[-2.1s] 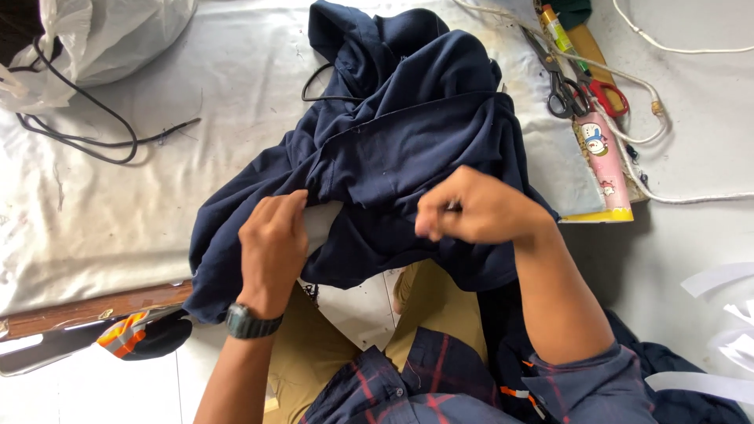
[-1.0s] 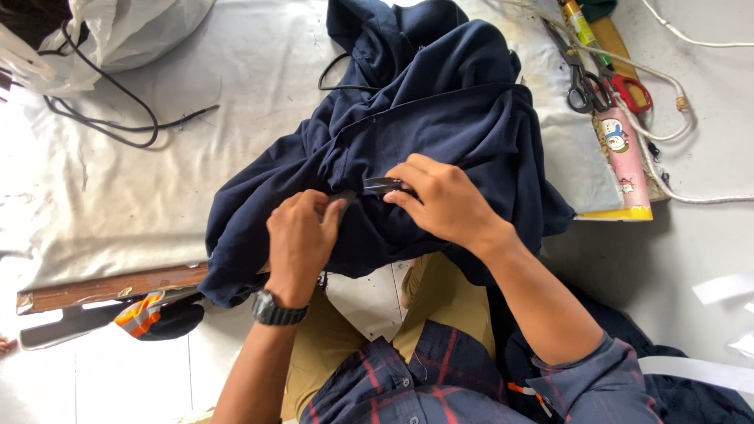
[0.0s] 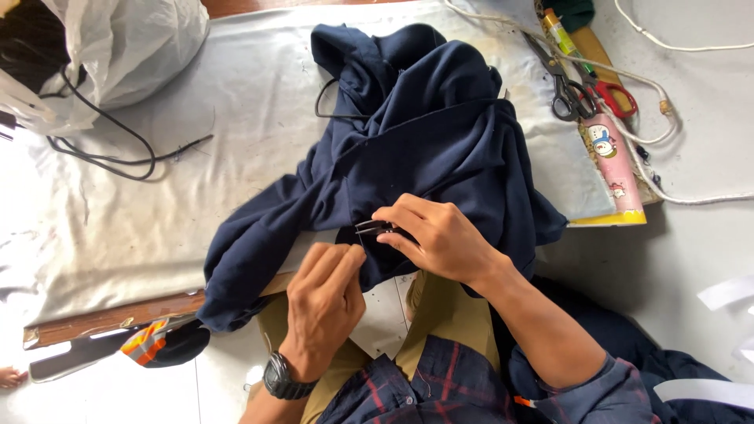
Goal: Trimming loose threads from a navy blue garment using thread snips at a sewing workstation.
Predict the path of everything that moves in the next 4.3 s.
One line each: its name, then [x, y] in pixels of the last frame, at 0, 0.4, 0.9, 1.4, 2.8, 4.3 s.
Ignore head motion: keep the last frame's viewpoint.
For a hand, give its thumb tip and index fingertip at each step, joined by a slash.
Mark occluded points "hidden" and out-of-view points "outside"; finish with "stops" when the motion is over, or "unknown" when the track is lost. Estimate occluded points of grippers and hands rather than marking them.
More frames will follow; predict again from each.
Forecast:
navy blue hoodie: [406, 159] [410, 159] [413, 158] [410, 165] [410, 165] [406, 181]
small black thread snips: [377, 227] [379, 244] [385, 251] [382, 238] [400, 159] [402, 150]
left hand: [347, 252]/[361, 263] [362, 278]/[382, 280] [372, 285]/[392, 282] [355, 272]/[360, 283] [309, 152]/[306, 127] [354, 143]/[352, 150]
right hand: [380, 237]/[376, 220] [382, 250]/[377, 231] [392, 257]/[387, 240] [388, 246]/[386, 224] [400, 162]/[398, 147] [398, 157]/[398, 140]

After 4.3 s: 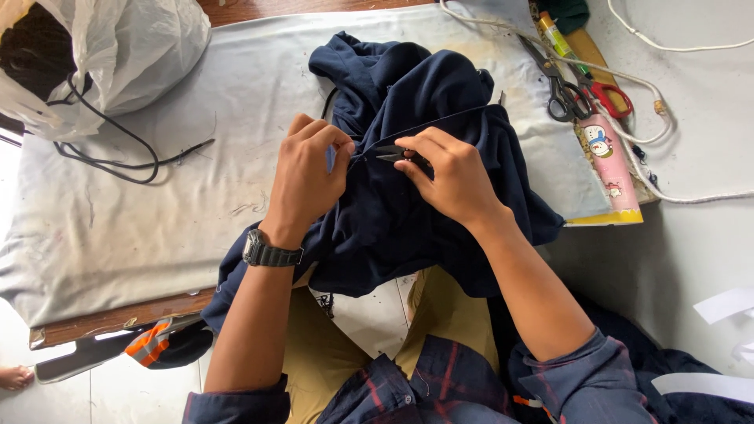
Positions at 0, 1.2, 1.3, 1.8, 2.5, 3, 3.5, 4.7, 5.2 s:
small black thread snips: [398, 153] [371, 150] [371, 150] [372, 151] [454, 174] [438, 193] [594, 123] [478, 99] [561, 80]
left hand: [352, 147]/[349, 153] [351, 138]/[353, 151] [347, 138]/[349, 153] [353, 140]/[354, 154] [356, 201]/[348, 208] [335, 223]/[331, 207] [194, 260]/[204, 246] [309, 253]/[299, 228] [286, 219]/[264, 246]
right hand: [394, 159]/[395, 143] [366, 153]/[368, 140] [369, 155]/[371, 141] [365, 150]/[365, 142] [428, 180]/[447, 160] [406, 181]/[416, 194] [573, 99]/[573, 121] [442, 101]/[442, 99] [530, 73]/[528, 75]

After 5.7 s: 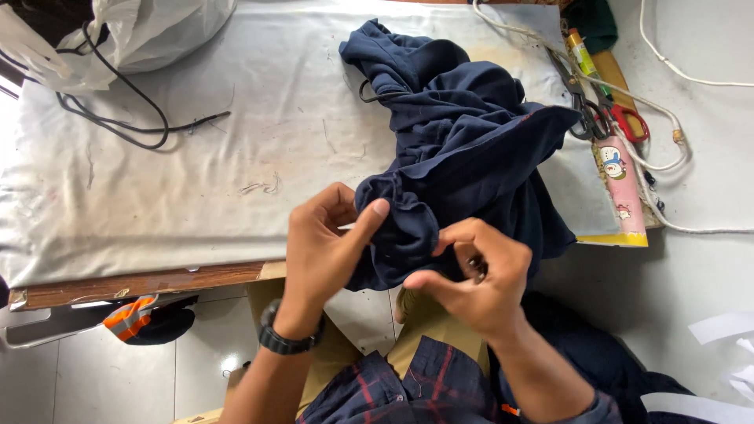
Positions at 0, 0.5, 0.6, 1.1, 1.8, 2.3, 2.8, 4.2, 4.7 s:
small black thread snips: [477, 267] [474, 268] [476, 270] [533, 247] [437, 284] [470, 264] [446, 285] [423, 280] [427, 298]
left hand: [379, 203]/[369, 216] [362, 206]/[352, 224] [365, 209]/[356, 226] [347, 208]/[344, 225] [364, 229]/[375, 250] [412, 279]/[363, 231] [347, 265]/[360, 286] [353, 309]/[339, 281] [371, 295]/[356, 265]
right hand: [407, 266]/[436, 246] [421, 245]/[421, 251] [425, 244]/[421, 253] [473, 224]/[470, 233] [409, 271]/[408, 258] [424, 265]/[421, 268] [399, 304]/[399, 279] [399, 280]/[376, 264] [395, 269]/[385, 270]

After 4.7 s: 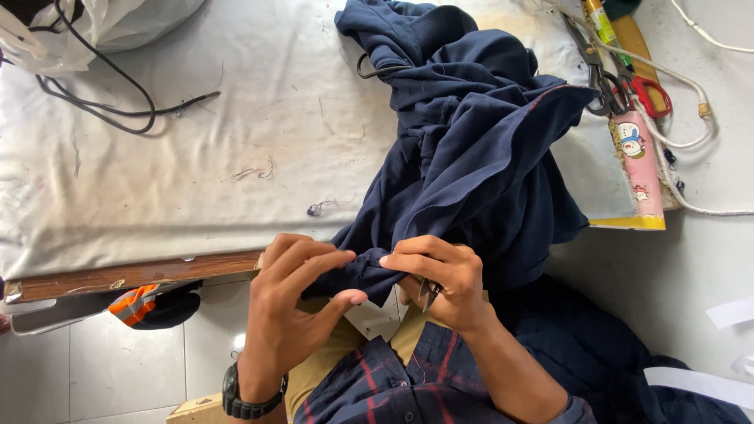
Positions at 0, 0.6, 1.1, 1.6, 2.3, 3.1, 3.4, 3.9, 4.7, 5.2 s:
navy blue hoodie: [471, 147] [472, 148] [472, 150] [471, 148] [470, 150] [469, 148] [469, 150] [425, 157] [424, 156] [438, 150]
small black thread snips: [429, 292] [430, 291] [425, 286] [400, 272] [385, 278] [560, 202] [525, 181] [544, 182] [596, 155] [678, 139]
left hand: [369, 292]/[353, 260] [339, 261]/[335, 277] [358, 264]/[349, 276] [360, 262]/[350, 274] [366, 265]/[357, 279] [270, 207]/[234, 184] [392, 224]/[368, 196] [278, 124]/[280, 119] [410, 303]/[403, 315] [417, 247]/[408, 241]
right hand: [396, 261]/[384, 263] [398, 262]/[387, 262] [388, 287]/[383, 258] [400, 292]/[392, 252] [358, 288]/[376, 277] [525, 183]/[555, 177] [488, 179]/[548, 152] [518, 172]/[520, 173] [566, 146]/[564, 157] [667, 123]/[659, 144]

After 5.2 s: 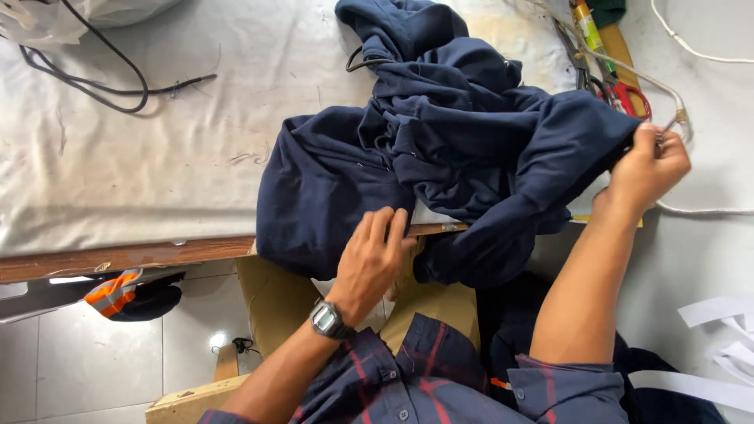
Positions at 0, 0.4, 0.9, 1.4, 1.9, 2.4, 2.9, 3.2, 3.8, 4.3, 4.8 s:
navy blue hoodie: [430, 147] [430, 147] [423, 145] [434, 137] [437, 144] [434, 145] [444, 144] [483, 139] [488, 138] [474, 141] [475, 137]
small black thread snips: [655, 143] [633, 139] [519, 198] [487, 192] [486, 218] [507, 213] [638, 167] outside [472, 186] [446, 186] [435, 182]
left hand: [412, 237]/[403, 231] [411, 286]/[403, 296] [421, 265]/[422, 250] [427, 196]/[414, 167] [434, 211]/[435, 209] [413, 288]/[401, 281] [417, 222]/[372, 151] [370, 186]/[377, 172] [371, 172]/[376, 198] [350, 189]/[351, 184] [390, 203]/[392, 203]
right hand: [646, 127]/[638, 146] [624, 127]/[617, 148] [491, 169]/[501, 171] [459, 188]/[457, 201] [460, 207]/[450, 218] [486, 202]/[476, 218] [618, 164]/[587, 170] outside/[723, 105] [430, 185]/[437, 160] [423, 191]/[450, 213] [417, 184]/[432, 212]

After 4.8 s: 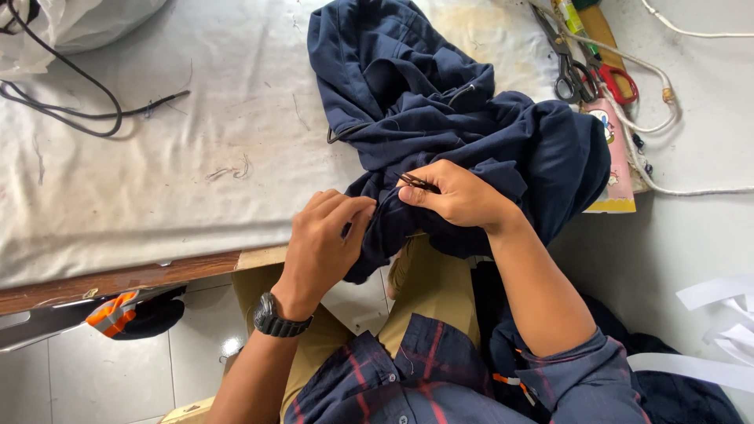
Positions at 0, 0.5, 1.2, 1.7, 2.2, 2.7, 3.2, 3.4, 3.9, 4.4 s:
navy blue hoodie: [454, 135] [452, 137] [451, 139] [454, 133] [458, 135] [440, 157] stops
small black thread snips: [418, 183] [416, 181] [415, 179] [418, 174] [412, 210] [474, 208] [427, 190] [437, 185] [508, 168] [451, 207]
left hand: [372, 208]/[374, 208] [396, 228]/[376, 213] [384, 229]/[378, 227] [367, 234]/[372, 240] [392, 247]/[369, 219] [380, 294]/[350, 295] [376, 186]/[370, 191] [341, 180]/[347, 193] [327, 353]/[328, 342] [401, 186]/[401, 172]
right hand: [399, 187]/[417, 213] [398, 185]/[414, 212] [397, 186]/[409, 211] [395, 180]/[417, 203] [381, 217]/[394, 223] [439, 241]/[438, 184] [399, 192]/[404, 176] [406, 187]/[409, 180] [472, 150]/[462, 153] [440, 215]/[445, 202]

